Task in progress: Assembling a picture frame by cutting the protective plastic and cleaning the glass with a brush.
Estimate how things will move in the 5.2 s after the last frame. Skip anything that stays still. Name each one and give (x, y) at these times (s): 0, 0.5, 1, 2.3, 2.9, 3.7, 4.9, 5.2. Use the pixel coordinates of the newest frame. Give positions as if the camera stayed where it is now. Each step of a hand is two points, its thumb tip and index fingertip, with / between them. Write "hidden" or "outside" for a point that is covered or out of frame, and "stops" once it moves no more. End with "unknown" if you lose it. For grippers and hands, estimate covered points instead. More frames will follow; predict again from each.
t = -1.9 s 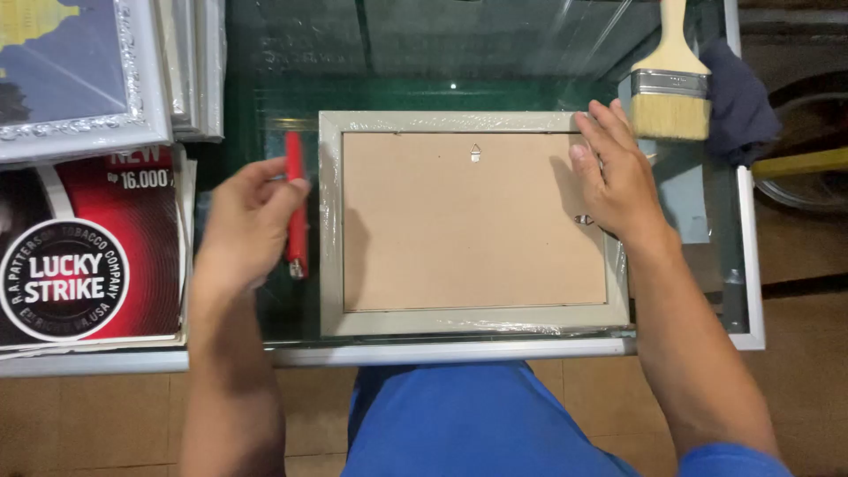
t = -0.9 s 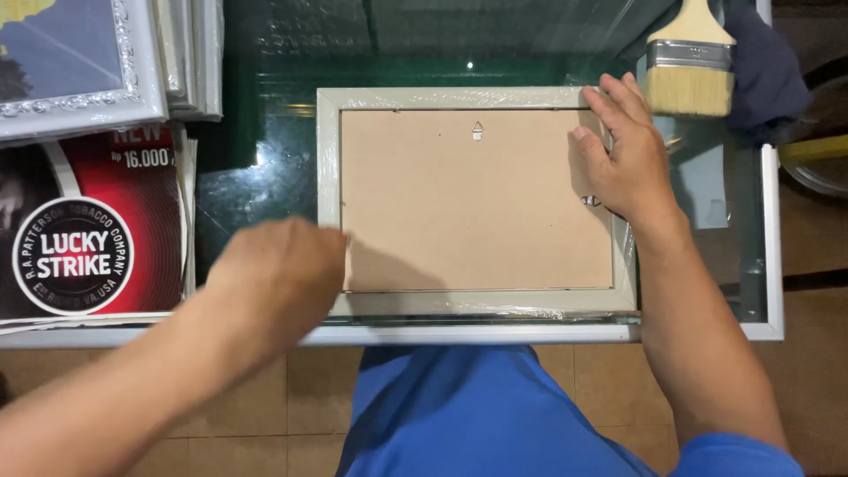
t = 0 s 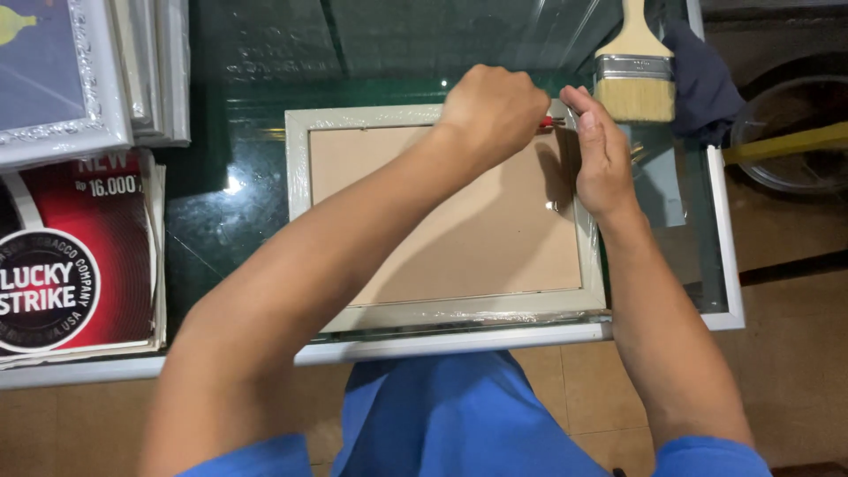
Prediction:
red utility knife: (545, 125) (334, 132) (451, 153) (487, 290) (278, 265) hidden (539, 134) (522, 130)
left hand: (519, 108)/(509, 118) (294, 137)/(292, 151) (428, 178)/(438, 148) (459, 277)/(458, 278) (235, 283)/(253, 270) (275, 157)/(285, 166) (507, 132)/(502, 135) (491, 119)/(483, 123)

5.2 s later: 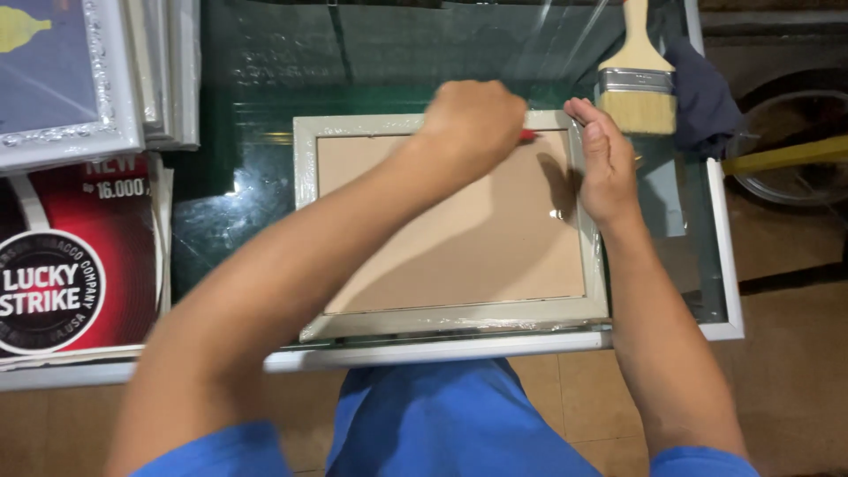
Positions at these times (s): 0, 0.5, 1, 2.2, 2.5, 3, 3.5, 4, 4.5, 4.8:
red utility knife: (526, 135) (285, 147) (534, 159) (372, 302) (293, 284) (300, 270) (306, 256) (324, 295) (544, 139) (556, 133)
left hand: (496, 123)/(488, 128) (243, 163)/(255, 166) (510, 185)/(508, 186) (353, 291)/(335, 293) (273, 292)/(265, 308) (282, 178)/(280, 176) (278, 294)/(288, 293) (290, 314)/(276, 322) (511, 135)/(510, 139) (525, 123)/(514, 131)
right hand: (592, 127)/(573, 107) (590, 126)/(569, 103) (589, 121)/(567, 99) (584, 122)/(565, 102) (584, 124)/(567, 104) (580, 126)/(568, 107) (573, 127)/(563, 106) (574, 128)/(565, 107) (596, 127)/(574, 104) (595, 127)/(572, 107)

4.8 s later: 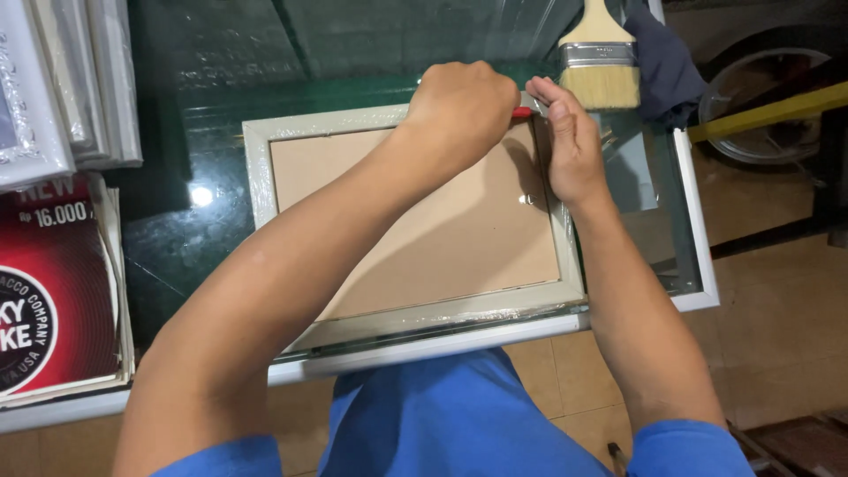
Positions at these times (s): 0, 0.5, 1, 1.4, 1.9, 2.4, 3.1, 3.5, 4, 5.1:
red utility knife: (521, 113) (279, 143) (446, 158) (488, 213) (538, 277) (301, 317) (181, 220) (165, 234) stops
left hand: (488, 104)/(478, 114) (240, 148)/(249, 157) (413, 181)/(426, 191) (506, 148)/(503, 148) (520, 259)/(508, 262) (264, 311)/(248, 321) (178, 248)/(163, 224) (319, 138)/(321, 115) (321, 145)/(320, 135) (328, 146)/(323, 140)
right hand: (558, 104)/(535, 84) (553, 107)/(531, 89) (554, 100)/(532, 81) (557, 103)/(530, 85) (552, 106)/(531, 86) (546, 104)/(523, 85) (526, 124)/(523, 91) (486, 128)/(488, 117) (489, 129)/(493, 124) (484, 130)/(490, 129)

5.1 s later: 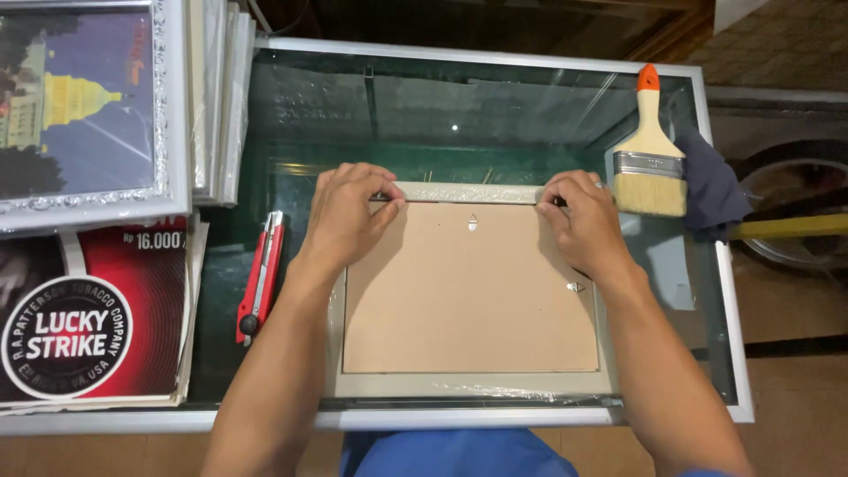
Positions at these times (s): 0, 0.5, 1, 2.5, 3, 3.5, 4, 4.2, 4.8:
left hand: (399, 209)/(396, 205) (363, 225)/(351, 216) (347, 280)/(340, 280) (390, 375)/(389, 375) (376, 353)/(375, 347) (343, 275)/(335, 287) (382, 196)/(382, 191) (391, 201)/(383, 196) (392, 203)/(385, 199)
right hand: (537, 207)/(544, 206) (573, 243)/(583, 236) (590, 274)/(597, 275) (557, 378)/(551, 374) (564, 351)/(563, 346) (591, 272)/(597, 282) (549, 202)/(552, 198) (544, 200)/(550, 196) (545, 210)/(546, 206)

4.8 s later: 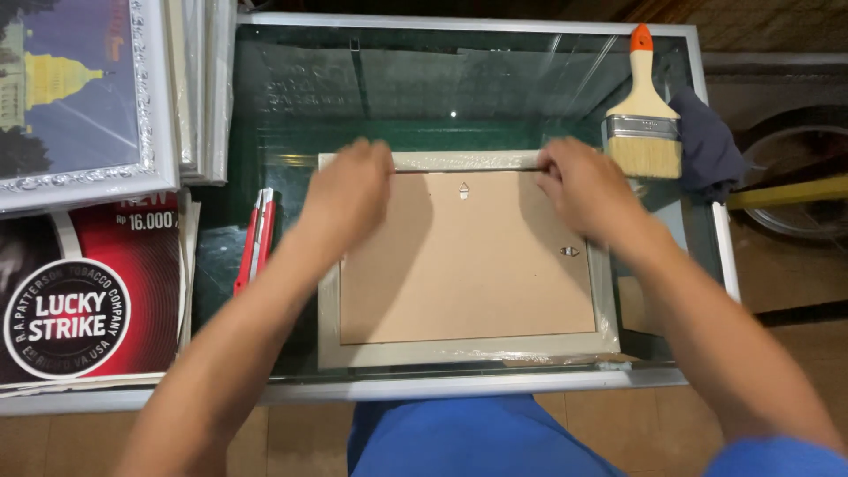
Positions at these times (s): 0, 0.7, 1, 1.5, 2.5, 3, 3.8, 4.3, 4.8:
brown backing board: (466, 254) (466, 254) (466, 254) (466, 254) (470, 251) (458, 182) (441, 74) stops
clear plastic film piece: hidden hidden hidden hidden hidden (462, 249) (462, 249) (463, 245) (440, 76)
left hand: (385, 178)/(377, 174) (362, 343)/(372, 340) (362, 291)/(355, 292) (337, 251)/(332, 253) (305, 155)/(326, 142) (344, 177)/(331, 148) (346, 173)/(336, 151) (317, 153)/(326, 144) (333, 161)/(328, 142)
right hand: (542, 181)/(542, 177) (557, 331)/(560, 330) (575, 291)/(581, 294) (587, 238)/(596, 244) (461, 183)/(476, 166) unknown

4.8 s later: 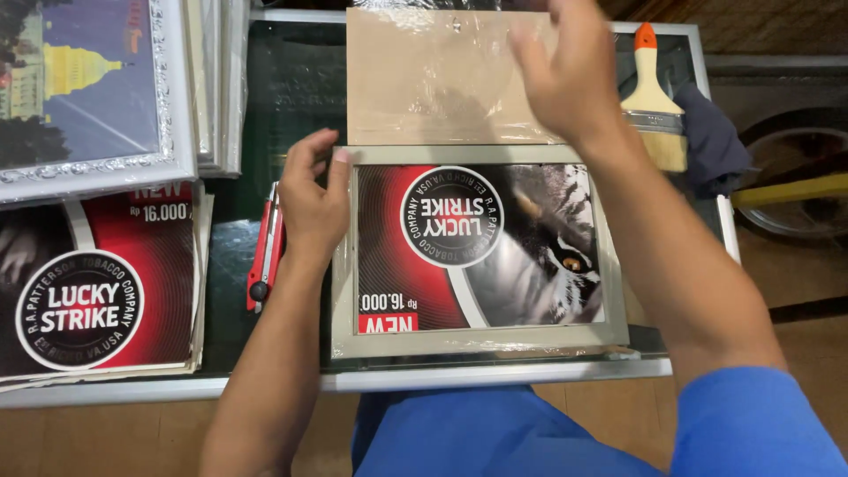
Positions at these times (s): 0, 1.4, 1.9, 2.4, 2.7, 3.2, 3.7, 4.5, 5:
Lucky Strike paper insert: (477, 246) (491, 238) (525, 346) (541, 398) hidden hidden hidden hidden hidden
wide paintbrush with orange tip: (649, 109) (649, 109) (649, 109) (649, 109) (649, 109) (649, 109) (649, 109) (629, 93) (558, 124)
left hand: (345, 159)/(339, 141) (377, 184)/(344, 136) (367, 170)/(343, 135) (358, 165)/(335, 131) (356, 163)/(332, 129) (349, 168)/(333, 131) (340, 152)/(335, 124) (340, 151)/(339, 126) (350, 151)/(351, 136)
right hand: (516, 35)/(520, 28) (608, 223)/(606, 229) unknown

